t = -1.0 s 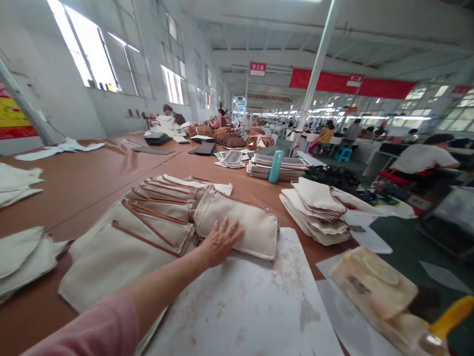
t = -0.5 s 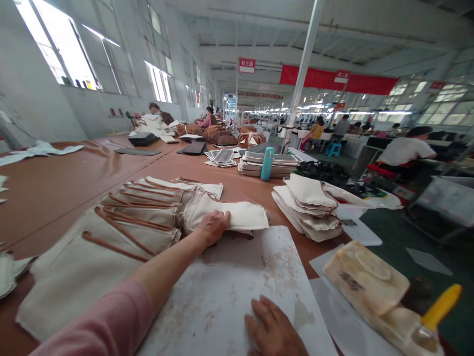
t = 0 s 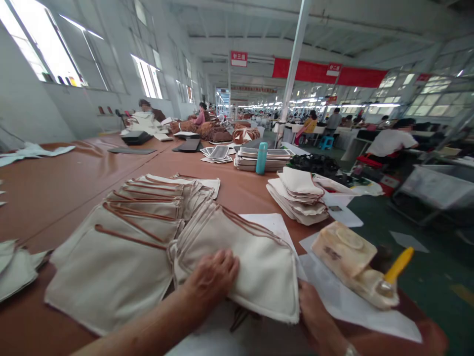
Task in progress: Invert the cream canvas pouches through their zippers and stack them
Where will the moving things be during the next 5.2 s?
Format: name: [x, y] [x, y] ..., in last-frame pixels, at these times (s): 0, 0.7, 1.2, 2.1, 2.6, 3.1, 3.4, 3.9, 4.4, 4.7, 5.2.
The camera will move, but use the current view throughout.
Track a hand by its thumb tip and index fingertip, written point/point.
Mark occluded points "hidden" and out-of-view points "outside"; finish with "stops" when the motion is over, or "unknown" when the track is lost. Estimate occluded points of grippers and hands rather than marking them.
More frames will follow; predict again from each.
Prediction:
cream canvas pouch with brown trim: [241, 267] outside outside hidden hidden hidden hidden hidden hidden hidden hidden
stack of cream canvas pouches: [233, 269] [221, 306] stops
left hand: [224, 270]/[237, 259] [215, 326]/[220, 296] outside/[97, 338] unknown
right hand: [283, 289]/[275, 292] outside [228, 322]/[227, 295] unknown

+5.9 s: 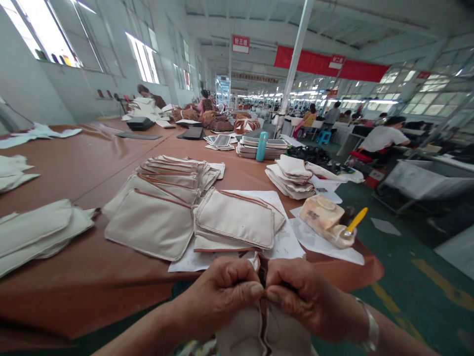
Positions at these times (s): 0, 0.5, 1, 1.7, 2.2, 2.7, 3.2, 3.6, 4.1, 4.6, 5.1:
cream canvas pouch with brown trim: [263, 324] [261, 324] [267, 331] [250, 323] [234, 344] [241, 325] [246, 321] [257, 319] [251, 322] [245, 325] [242, 323]
left hand: [266, 286]/[253, 302] [264, 282]/[246, 305] [269, 299]/[247, 311] [224, 315]/[220, 309] [241, 334]/[239, 307] [254, 294]/[249, 287] [261, 281]/[255, 292] [255, 281]/[256, 296] [259, 291]/[262, 298] [254, 289]/[260, 299] [253, 286]/[263, 295]
right hand: [268, 289]/[277, 304] [265, 294]/[283, 305] [276, 291]/[288, 305] [295, 283]/[298, 287] [252, 323]/[271, 302] [259, 280]/[257, 279] [261, 274]/[262, 286] [265, 282]/[265, 287] [274, 266]/[266, 271] [269, 290]/[256, 293] [275, 274]/[263, 270]

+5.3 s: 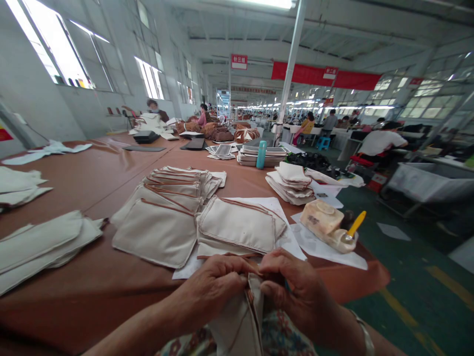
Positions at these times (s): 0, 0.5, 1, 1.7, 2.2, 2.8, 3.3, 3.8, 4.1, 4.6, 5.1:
cream canvas pouch with brown trim: [241, 318] [246, 323] [261, 317] [257, 321] [260, 332] [268, 331] [265, 321] [267, 313] [266, 294] [237, 224] [287, 173]
left hand: [246, 285]/[262, 291] [251, 291]/[261, 303] [252, 283]/[253, 296] [253, 271]/[255, 292] [267, 283]/[252, 304] [270, 289]/[249, 304] [262, 281]/[248, 298] [268, 285]/[250, 298] [256, 263]/[244, 286] unknown
right hand: [266, 285]/[260, 280] [268, 279]/[260, 284] [263, 262]/[264, 280] [263, 282]/[257, 287] [276, 298]/[268, 301] [275, 290]/[284, 305] [273, 284]/[280, 297] [265, 286]/[275, 293] [263, 265]/[265, 273] [271, 182]/[268, 184] [282, 188]/[284, 188]

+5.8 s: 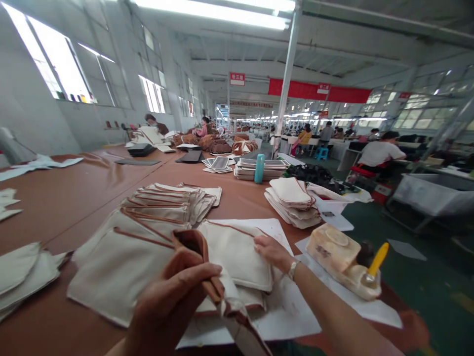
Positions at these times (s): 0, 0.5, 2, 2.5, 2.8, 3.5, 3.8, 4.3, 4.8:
cream canvas pouch with brown trim: [218, 292] outside outside outside outside outside outside outside outside
left hand: [206, 283]/[222, 273] outside outside outside outside outside outside outside outside

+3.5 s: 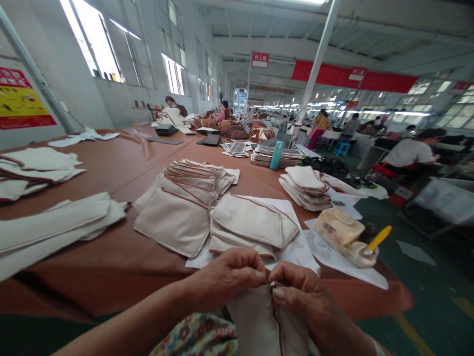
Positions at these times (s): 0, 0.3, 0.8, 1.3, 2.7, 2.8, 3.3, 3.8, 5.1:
cream canvas pouch with brown trim: [268, 320] [271, 326] [264, 324] [264, 327] [262, 334] [263, 335] [277, 338] [285, 345] [288, 335]
left hand: [267, 279]/[261, 284] [270, 292]/[264, 298] [266, 283]/[267, 293] [268, 286]/[268, 300] [279, 296]/[271, 302] [279, 300]/[271, 306] [265, 297]/[273, 306] [265, 303]/[275, 314] [270, 297]/[281, 305]
right hand: [275, 292]/[274, 295] [272, 288]/[275, 297] [282, 292]/[280, 293] [282, 288]/[278, 297] [283, 295]/[281, 300] [283, 299]/[282, 303] [274, 297]/[282, 302] [292, 302]/[291, 305] [285, 302]/[287, 301]

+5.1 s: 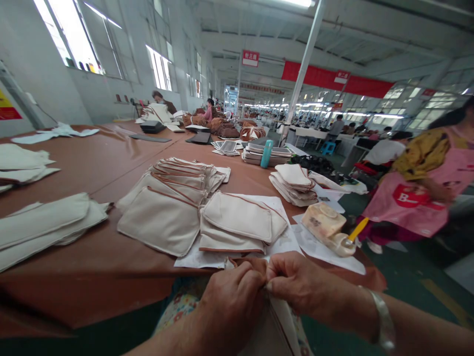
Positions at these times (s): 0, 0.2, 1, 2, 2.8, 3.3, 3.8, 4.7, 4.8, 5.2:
cream canvas pouch with brown trim: [273, 321] [262, 322] [239, 296] [242, 326] [249, 326] [233, 292] [235, 289] [240, 294] [242, 297] [249, 310]
left hand: [257, 288]/[267, 294] [268, 289]/[269, 297] [265, 266]/[267, 272] [288, 316]/[278, 317] [278, 308]/[277, 307] [237, 258]/[246, 259] [237, 259]/[231, 264] [245, 265]/[242, 269] [250, 257]/[241, 271] [260, 283]/[240, 292]
right hand: [271, 291]/[272, 291] [271, 251]/[274, 261] [276, 270]/[259, 263] [309, 255]/[299, 259] [303, 262]/[293, 268] [252, 258]/[255, 262] [239, 252]/[244, 261] [254, 264]/[247, 268] [255, 267]/[248, 273] [270, 269]/[262, 274]

